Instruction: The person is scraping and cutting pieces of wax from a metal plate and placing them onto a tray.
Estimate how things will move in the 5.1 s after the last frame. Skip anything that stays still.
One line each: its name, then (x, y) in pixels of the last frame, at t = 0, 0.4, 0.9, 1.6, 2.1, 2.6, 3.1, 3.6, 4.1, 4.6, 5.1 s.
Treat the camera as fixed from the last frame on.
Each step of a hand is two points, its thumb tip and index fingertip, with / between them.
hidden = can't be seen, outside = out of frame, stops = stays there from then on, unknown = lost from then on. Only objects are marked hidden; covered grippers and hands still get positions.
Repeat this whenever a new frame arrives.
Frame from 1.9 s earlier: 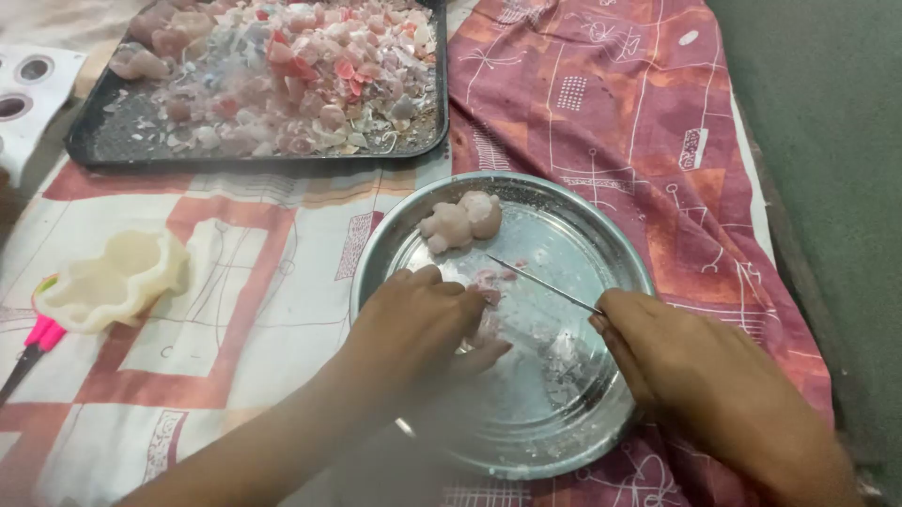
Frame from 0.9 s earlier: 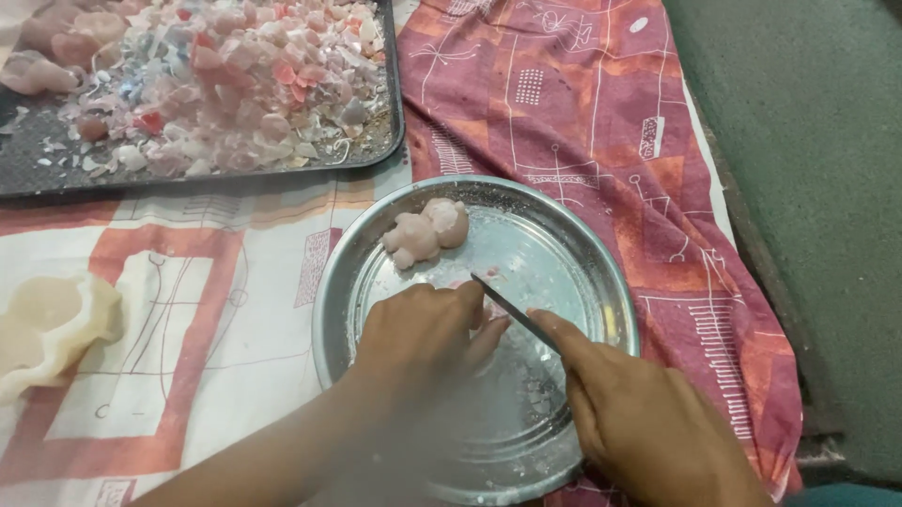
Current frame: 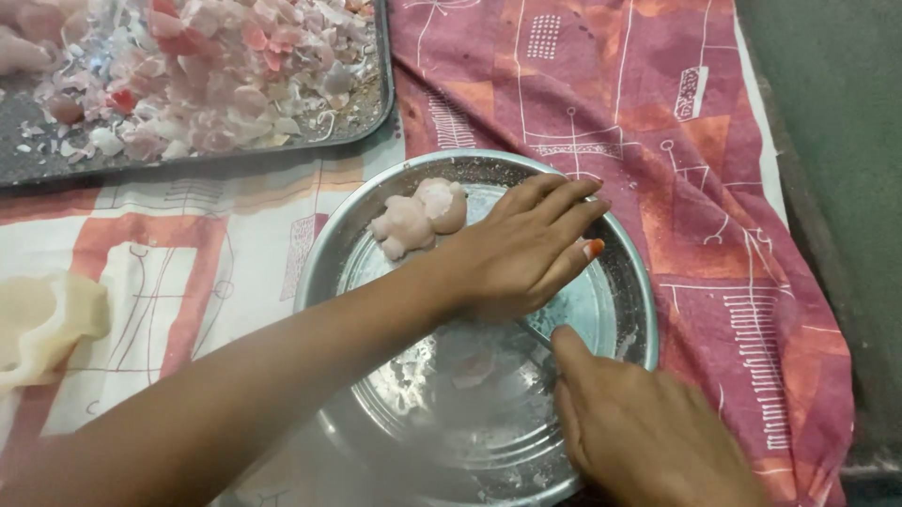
knife with wooden handle: (544, 339) (536, 344) (582, 309) (575, 319) (622, 326) (598, 328) (591, 324) (582, 338) (589, 315) (597, 289) (535, 309)
small dark pink wax chunk: hidden hidden (490, 282) (506, 281) (517, 275) hidden hidden hidden hidden hidden (491, 274)
left hand: (590, 249)/(600, 203) (587, 256)/(607, 204) (513, 316)/(488, 274) (522, 301)/(490, 250) (537, 297)/(513, 259) (578, 368)/(550, 209) (681, 260)/(672, 141) (665, 290)/(664, 179) (660, 281)/(658, 177) (619, 163)/(628, 144) (387, 156)/(408, 172)
right hand: (567, 385)/(578, 363) (571, 392)/(577, 368) (615, 348)/(611, 337) (573, 342)/(583, 341) (619, 351)/(633, 346) (614, 362)/(630, 359) (614, 367)/(629, 362) (621, 386)/(626, 371) (632, 381)/(609, 349) (638, 330)/(626, 304) (556, 342)/(566, 321)

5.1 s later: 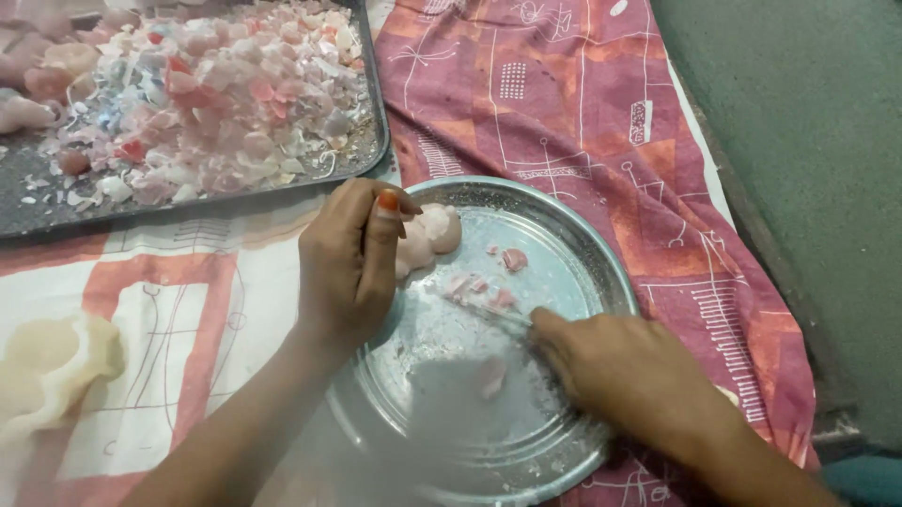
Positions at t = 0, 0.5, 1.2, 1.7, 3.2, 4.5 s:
knife with wooden handle: (521, 324) (552, 285) (527, 299) (570, 308) (505, 292) (481, 272)
small dark pink wax chunk: (483, 293) (524, 251) (534, 250) stops
left hand: (390, 197)/(405, 210) (370, 202)/(390, 207) (358, 193)/(385, 202) (439, 276)/(434, 204) (449, 246)/(418, 214) (446, 248)/(418, 210)
right hand: (543, 350)/(549, 332) (563, 304)/(585, 302) (561, 321)/(560, 309) (586, 312)/(605, 309) (502, 312)/(492, 264) (514, 329)/(492, 262)

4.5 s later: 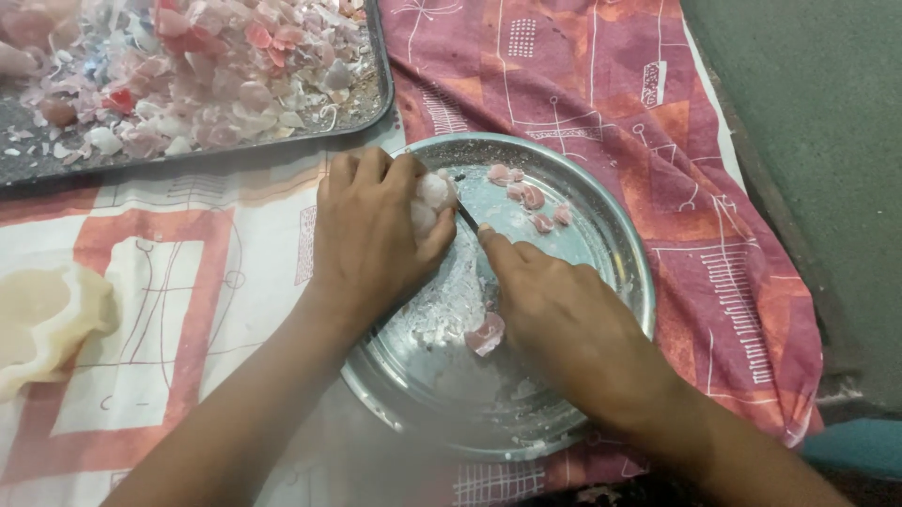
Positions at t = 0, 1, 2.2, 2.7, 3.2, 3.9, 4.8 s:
knife with wooden handle: (482, 237) (531, 265) (544, 268) (559, 284) (553, 285) (547, 286) (543, 292)
left hand: (446, 213)/(417, 173) (436, 214)/(416, 171) (432, 223)/(420, 166) (434, 222)/(423, 168) (433, 221)/(421, 167) (430, 218)/(422, 170) (414, 230)/(374, 191)
right hand: (515, 294)/(493, 226) (532, 288)/(518, 234) (536, 289)/(526, 221) (561, 310)/(549, 253) (548, 304)/(539, 244) (549, 309)/(535, 250) (547, 316)/(531, 260)

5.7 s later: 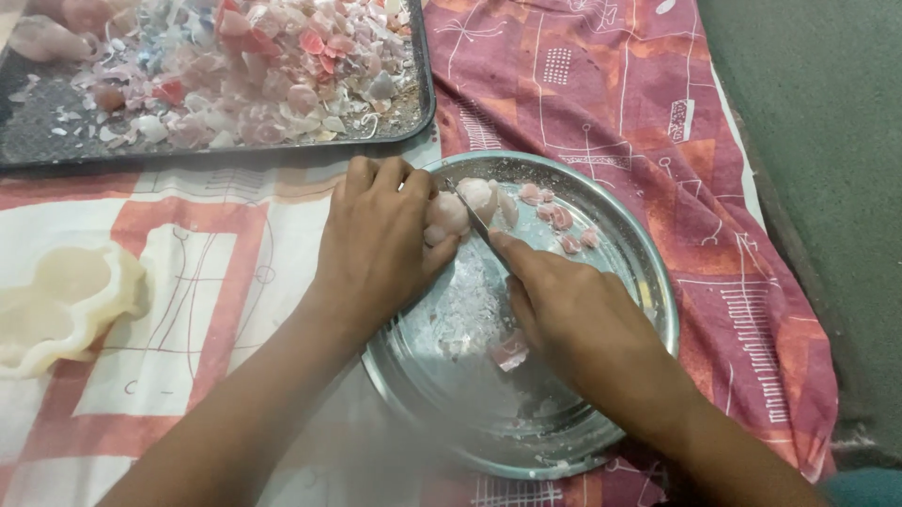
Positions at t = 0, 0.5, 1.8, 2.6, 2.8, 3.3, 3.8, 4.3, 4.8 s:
knife with wooden handle: (500, 253) (494, 245) (555, 283) (590, 309) (572, 315) (559, 310) (539, 302) (506, 272) (504, 264)
left hand: (450, 238)/(429, 195) (451, 239)/(430, 194) (444, 253)/(427, 200) (457, 260)/(442, 191) (472, 272)/(426, 194) (465, 259)/(446, 199) (461, 246)/(435, 197) stops
right hand: (510, 286)/(496, 231) (515, 340)/(504, 240) (567, 320)/(551, 257) (599, 370)/(596, 295) (580, 362)/(581, 294) (560, 354)/(564, 284) (545, 338)/(535, 278) (519, 315)/(510, 269) (520, 307)/(510, 272)

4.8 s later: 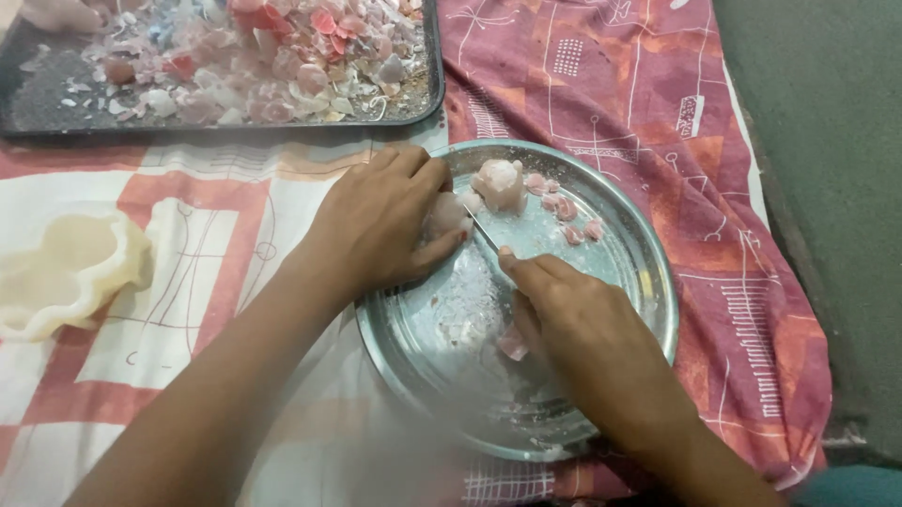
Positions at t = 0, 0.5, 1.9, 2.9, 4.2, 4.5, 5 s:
knife with wooden handle: (500, 255) (515, 265) (504, 257) (554, 296) (510, 283) (517, 278) (570, 296)
pale pink wax teddy bear: (448, 215) (446, 220) (451, 217) (437, 212) (443, 225) (444, 222) (466, 240)
left hand: (459, 235)/(433, 187) (462, 239)/(436, 186) (470, 247)/(429, 197) (457, 236)/(439, 175) (451, 232)/(453, 214) (450, 224)/(449, 211) (458, 233)/(461, 221)
right hand: (515, 298)/(506, 263) (537, 309)/(523, 261) (525, 304)/(508, 254) (565, 330)/(560, 274) (522, 325)/(517, 281) (529, 328)/(522, 276) (575, 331)/(572, 274)

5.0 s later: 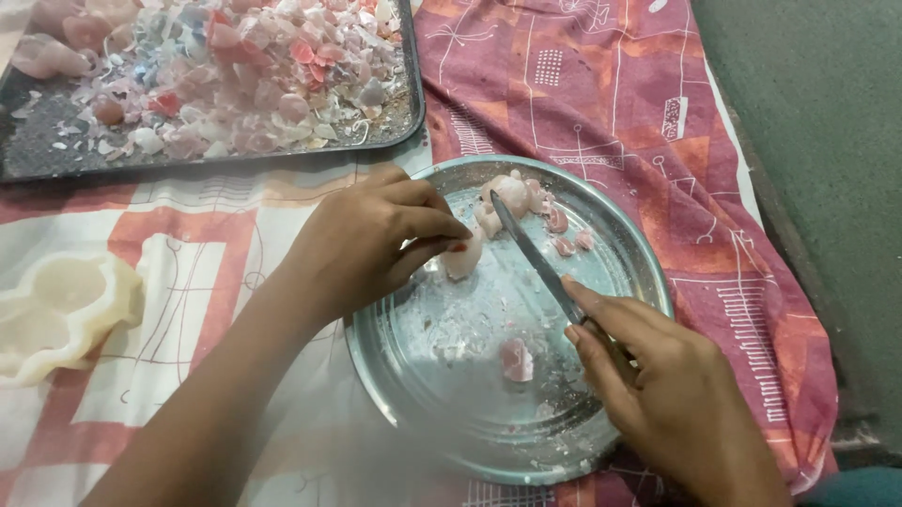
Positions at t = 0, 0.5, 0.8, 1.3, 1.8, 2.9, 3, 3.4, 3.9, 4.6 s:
knife with wooden handle: (568, 304) (550, 309) (519, 299) (525, 294) (549, 301) (538, 309) (536, 316) (514, 297) (502, 300) (539, 289)
pale pink wax teddy bear: (461, 253) (451, 251) (445, 251) (443, 248) (437, 243) (447, 247) (446, 249) (445, 248) (444, 250) (442, 255)
left hand: (451, 247)/(455, 234) (447, 245)/(443, 234) (447, 246)/(440, 233) (437, 238)/(431, 226) (444, 224)/(424, 216) (448, 247)/(436, 232) (448, 246)/(436, 231) (449, 248)/(435, 233) stops
right hand: (575, 340)/(569, 282) (559, 344)/(553, 291) (530, 337)/(524, 290) (543, 339)/(527, 287) (556, 331)/(550, 280) (554, 357)/(552, 296) (544, 358)/(541, 293) (533, 348)/(523, 286) (520, 340)/(508, 284) (562, 345)/(543, 275)

